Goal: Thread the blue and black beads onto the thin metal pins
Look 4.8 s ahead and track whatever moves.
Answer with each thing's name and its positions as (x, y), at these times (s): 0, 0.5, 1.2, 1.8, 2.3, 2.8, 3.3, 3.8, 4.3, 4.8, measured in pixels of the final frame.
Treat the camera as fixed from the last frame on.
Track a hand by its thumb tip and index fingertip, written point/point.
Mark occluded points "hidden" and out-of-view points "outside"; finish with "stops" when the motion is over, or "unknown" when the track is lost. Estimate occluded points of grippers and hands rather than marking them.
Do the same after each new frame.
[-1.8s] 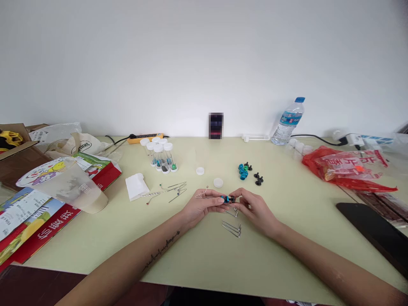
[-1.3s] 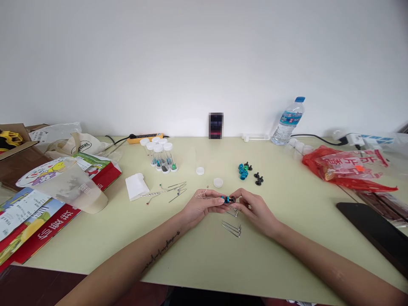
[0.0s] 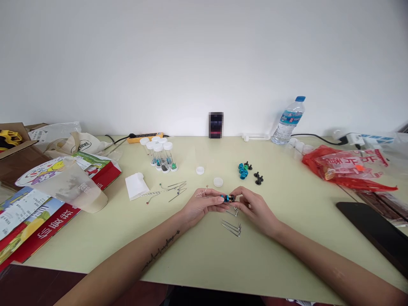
right hand: (233, 200)/(233, 200) (233, 200)/(233, 203) (233, 200)/(234, 205) (232, 202)/(232, 201) (235, 199)/(235, 208) (233, 201)/(233, 199) (233, 201)/(233, 199) (233, 201)/(233, 200) (233, 201)/(234, 206) (232, 201)/(233, 202)

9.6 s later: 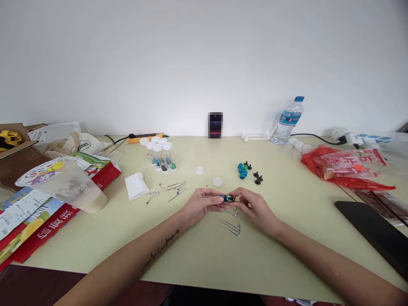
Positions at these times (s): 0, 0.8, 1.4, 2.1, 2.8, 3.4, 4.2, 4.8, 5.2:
right hand: (232, 201)/(230, 199) (232, 201)/(233, 206) (233, 200)/(231, 199) (233, 200)/(234, 208) (232, 200)/(232, 200) (232, 200)/(231, 199) (233, 199)/(232, 204) (231, 200)/(232, 200) (231, 200)/(233, 201)

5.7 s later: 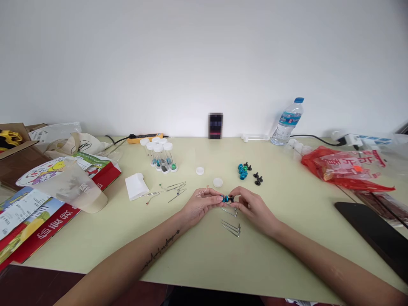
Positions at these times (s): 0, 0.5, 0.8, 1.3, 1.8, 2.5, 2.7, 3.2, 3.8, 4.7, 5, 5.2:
right hand: (231, 200)/(232, 199) (232, 201)/(233, 204) (231, 201)/(232, 201) (232, 199)/(234, 209) (232, 200)/(232, 202) (232, 200)/(234, 208) (231, 202)/(232, 200) (232, 200)/(234, 207) (232, 201)/(232, 200) (233, 200)/(235, 209) (232, 202)/(233, 204) (232, 202)/(233, 205)

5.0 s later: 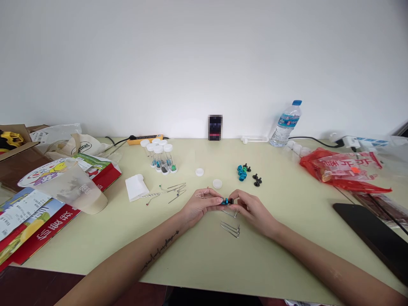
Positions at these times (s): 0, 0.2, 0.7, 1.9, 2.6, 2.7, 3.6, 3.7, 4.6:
right hand: (231, 203)/(232, 205) (231, 203)/(232, 206) (230, 203)/(232, 203) (231, 201)/(233, 207) (232, 200)/(231, 204) (232, 200)/(231, 201) (234, 199)/(231, 205) (237, 197)/(229, 197) (237, 197)/(227, 199)

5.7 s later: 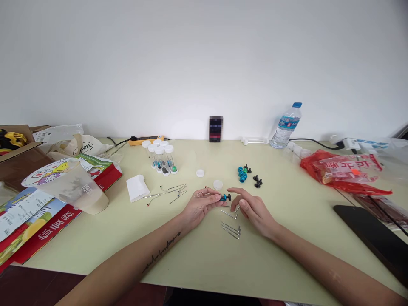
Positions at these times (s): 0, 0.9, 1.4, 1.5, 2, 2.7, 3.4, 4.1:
right hand: (239, 199)/(228, 191) (238, 198)/(227, 192) (238, 198)/(227, 197) (239, 198)/(227, 194) (239, 197)/(226, 195) (239, 196)/(227, 200) stops

